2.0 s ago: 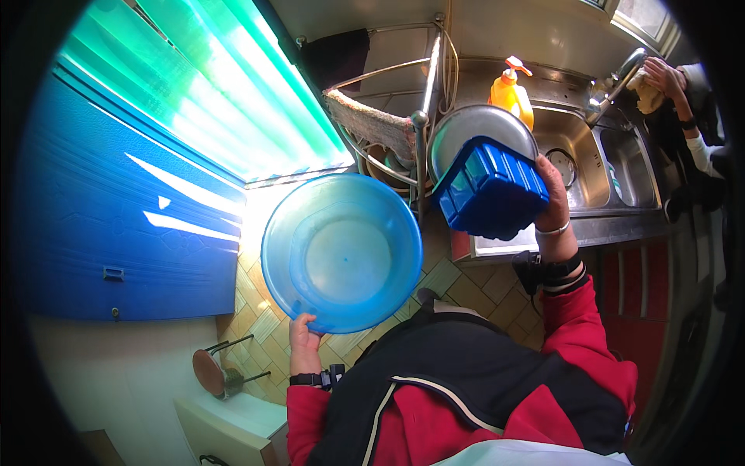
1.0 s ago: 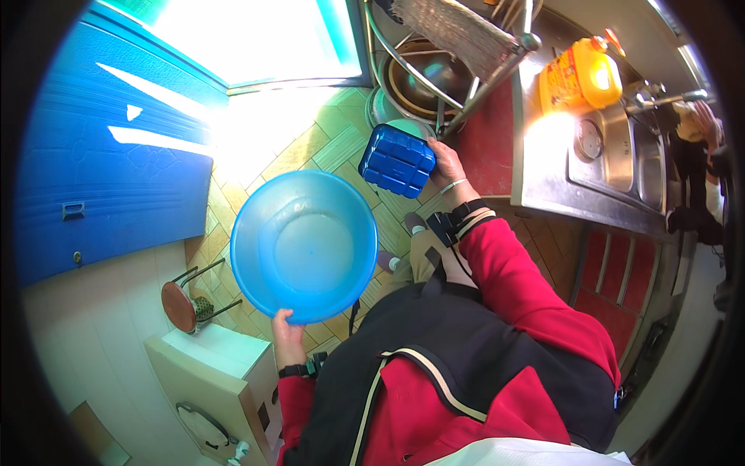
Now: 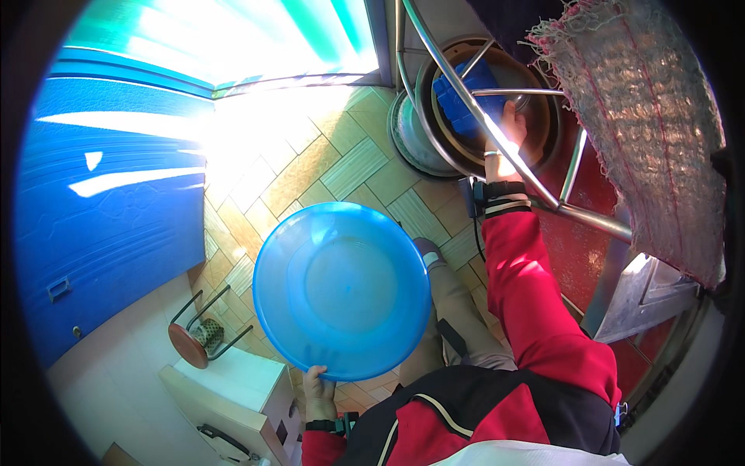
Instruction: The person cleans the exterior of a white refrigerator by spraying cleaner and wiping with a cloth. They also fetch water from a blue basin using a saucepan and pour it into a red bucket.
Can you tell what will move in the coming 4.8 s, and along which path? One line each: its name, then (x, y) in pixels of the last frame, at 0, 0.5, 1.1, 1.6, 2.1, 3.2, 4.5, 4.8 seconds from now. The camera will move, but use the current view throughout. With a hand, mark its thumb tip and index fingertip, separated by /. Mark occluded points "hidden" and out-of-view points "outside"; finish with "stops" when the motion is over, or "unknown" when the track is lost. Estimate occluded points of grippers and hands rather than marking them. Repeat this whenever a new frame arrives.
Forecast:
blue plastic basin: (341, 291) (352, 294) (325, 386) (384, 432) (369, 412) (356, 242) (370, 189) (353, 214)
steel saucepan: hidden hidden hidden hidden hidden hidden (524, 114) (496, 121)
left hand: (325, 369)/(317, 344) (337, 369)/(331, 345) (359, 420)/(347, 415) (420, 436)/(418, 435) (396, 430)/(392, 427) (330, 326)/(311, 300) (324, 271)/(308, 243) (316, 296)/(300, 270)
right hand: (512, 102)/(503, 106) (509, 132)/(503, 136) (424, 290)/(423, 283) (432, 315)/(429, 307) (478, 333)/(477, 324) (484, 175)/(497, 163) (498, 179)/(513, 178) (490, 207)/(504, 195)

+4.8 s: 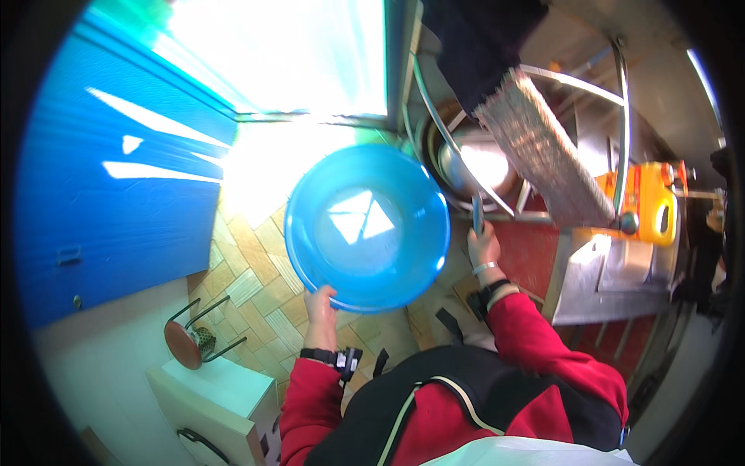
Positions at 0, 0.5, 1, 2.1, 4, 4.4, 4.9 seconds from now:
blue plastic basin: (367, 228) (326, 316) (324, 420) outside (218, 424) stops
steel saucepan: (477, 164) (416, 185) (259, 349) (278, 462) (303, 437) stops
orange bucket lid: outside outside outside outside outside (312, 441) (312, 441)
left hand: (333, 290)/(320, 270) (330, 369)/(318, 362) (367, 440)/(356, 441) outside (306, 457)/(308, 456) (328, 453)/(329, 452) (328, 453)/(332, 454)
right hand: (471, 230)/(482, 221) (462, 237)/(465, 223) (354, 367)/(346, 360) (304, 455)/(304, 451) (330, 460)/(332, 457) (327, 459)/(328, 456) (325, 456)/(325, 453)

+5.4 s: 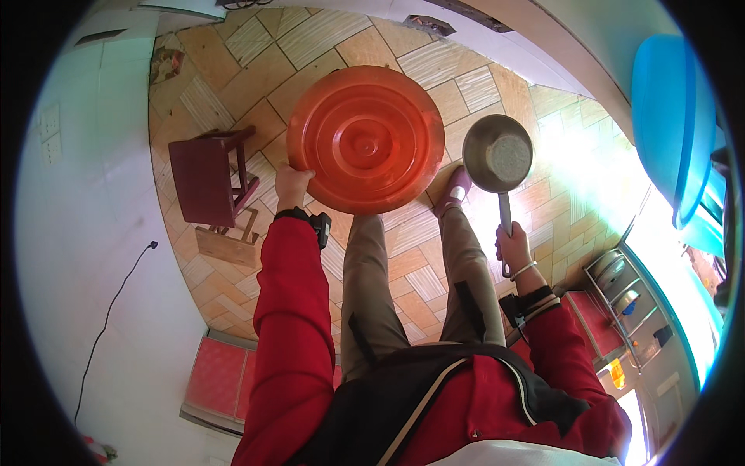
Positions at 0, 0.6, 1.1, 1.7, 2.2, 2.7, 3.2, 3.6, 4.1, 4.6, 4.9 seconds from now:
steel saucepan: (498, 154) (482, 150) (567, 175) (466, 164) (387, 116) (367, 136) (353, 159) (394, 185) (706, 213) (685, 138) (683, 109)
orange bucket lid: (365, 140) (369, 141) (472, 195) (280, 317) (288, 324) (296, 317) (299, 312) (292, 314) (286, 308) (298, 321) (304, 325)
left hand: (313, 173)/(294, 169) (315, 189)/(317, 169) (385, 242)/(395, 196) (260, 350)/(255, 342) (278, 352)/(273, 346) (284, 345)/(280, 340) (285, 339)/(282, 334) (274, 336)/(268, 330) (264, 331)/(255, 321) (275, 348)/(265, 337) (279, 353)/(266, 343)
right hand: (498, 228)/(499, 232) (480, 220)/(482, 224) (530, 255)/(527, 251) (481, 241)/(486, 241) (422, 182)/(434, 180) (398, 188)/(410, 186) (398, 229)/(403, 229) (438, 291)/(441, 286) (639, 311)/(635, 308) (657, 191)/(656, 202) (657, 157)/(656, 167)

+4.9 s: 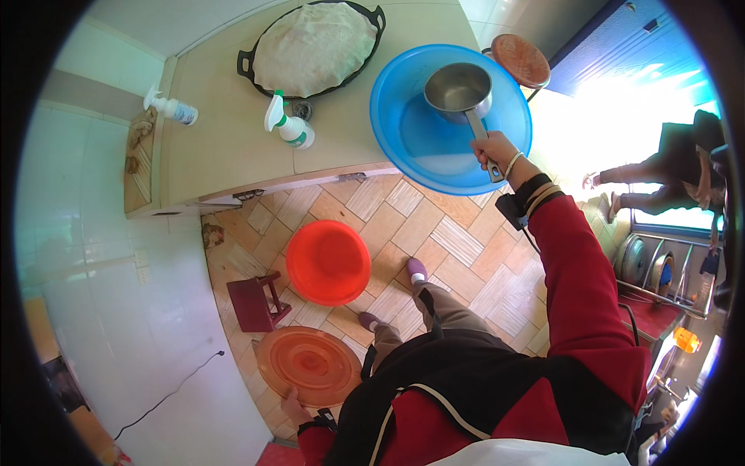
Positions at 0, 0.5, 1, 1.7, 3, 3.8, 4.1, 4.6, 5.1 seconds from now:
steel saucepan: (458, 91) (453, 55) (486, 51) (372, 170) (335, 261) (344, 226) (422, 125) (497, 80) (505, 68)
orange bucket lid: (310, 366) (307, 365) (305, 361) (308, 384) (334, 393) (310, 375) (304, 360) (314, 359) (312, 360)
left hand: (294, 387)/(287, 383) (292, 388)/(289, 386) (291, 381)/(286, 378) (297, 402)/(296, 399) (325, 413)/(324, 412) (299, 390)/(295, 387) (293, 379)/(288, 375) (301, 379)/(296, 374) (299, 379)/(294, 376)
right hand: (471, 143)/(477, 149) (463, 108)/(469, 112) (519, 115)/(524, 111) (425, 240)/(434, 242) (374, 289)/(378, 289) (405, 293)/(408, 290) (477, 226)/(483, 226) (526, 154)/(530, 156) (545, 140)/(550, 137)

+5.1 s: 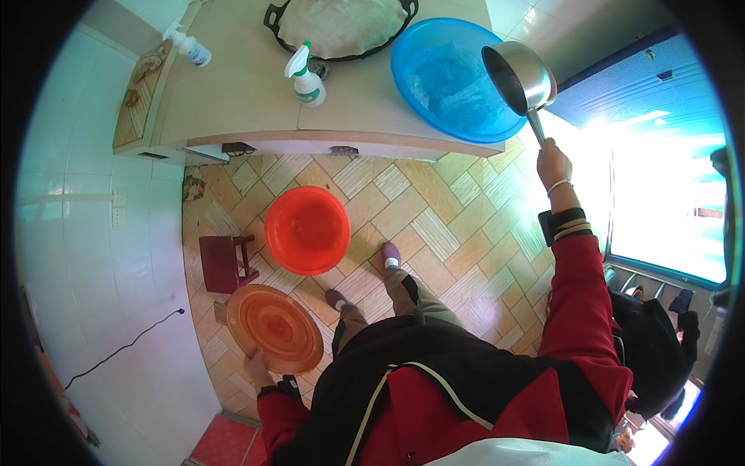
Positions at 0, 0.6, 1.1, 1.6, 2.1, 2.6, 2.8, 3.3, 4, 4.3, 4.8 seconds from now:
steel saucepan: (518, 78) (432, 103) (317, 211) (315, 224) (311, 230) (319, 210) (352, 170) (510, 94) (515, 104) (508, 100) (505, 98)
orange bucket lid: (275, 329) (278, 344) (289, 377) (299, 381) (292, 373) (278, 349) (269, 336) (271, 267) (271, 262) (266, 267) (259, 276)
left hand: (258, 347)/(254, 343) (265, 362)/(263, 360) (279, 395)/(276, 394) (289, 401)/(285, 399) (281, 390)/(278, 387) (264, 366)/(263, 366) (253, 352)/(253, 350) (328, 238)/(321, 234) (335, 226)/(328, 222) (329, 226)/(323, 220) (299, 238)/(294, 233)
right hand: (542, 151)/(547, 148) (458, 204)/(464, 210) (354, 241)/(356, 236) (345, 249)/(349, 247) (348, 265)/(351, 264) (364, 270)/(366, 269) (394, 252)/(398, 251) (488, 162)/(490, 170) (481, 145)/(476, 150) (474, 144)/(471, 146) (475, 145)/(472, 152)

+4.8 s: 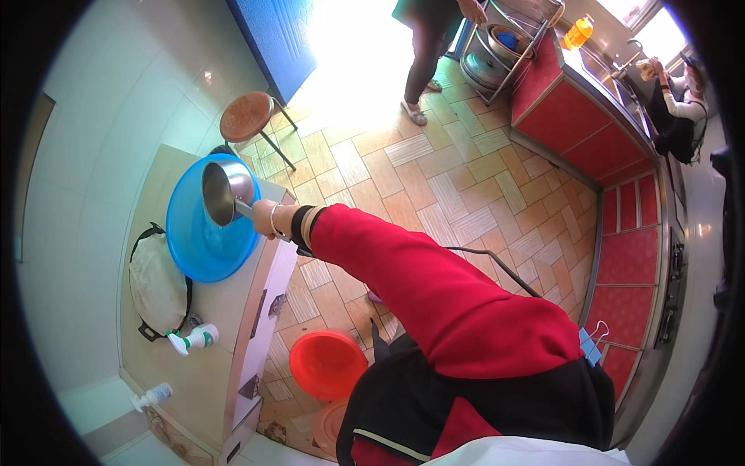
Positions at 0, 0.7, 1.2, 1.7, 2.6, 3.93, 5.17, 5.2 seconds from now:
steel saucepan: (227, 192) (228, 180) (215, 168) (192, 164) (311, 358) (317, 375) (223, 160) (223, 158)
orange bucket lid: (331, 426) (338, 426) (372, 426) (374, 424) (427, 417) (424, 420) (236, 419) (235, 417)
left hand: (312, 387)/(309, 387) (331, 425)/(329, 426) (379, 447)/(377, 445) (379, 443)/(375, 443) (438, 432)/(440, 432) (432, 434)/(432, 435) (258, 450)/(256, 447) (255, 448)/(253, 446)
right hand: (264, 230)/(270, 234) (269, 220)/(274, 220) (265, 197)/(270, 191) (256, 164)/(257, 160) (343, 334)/(343, 328) (362, 355)/(362, 351) (284, 159)/(288, 155) (284, 157)/(287, 153)

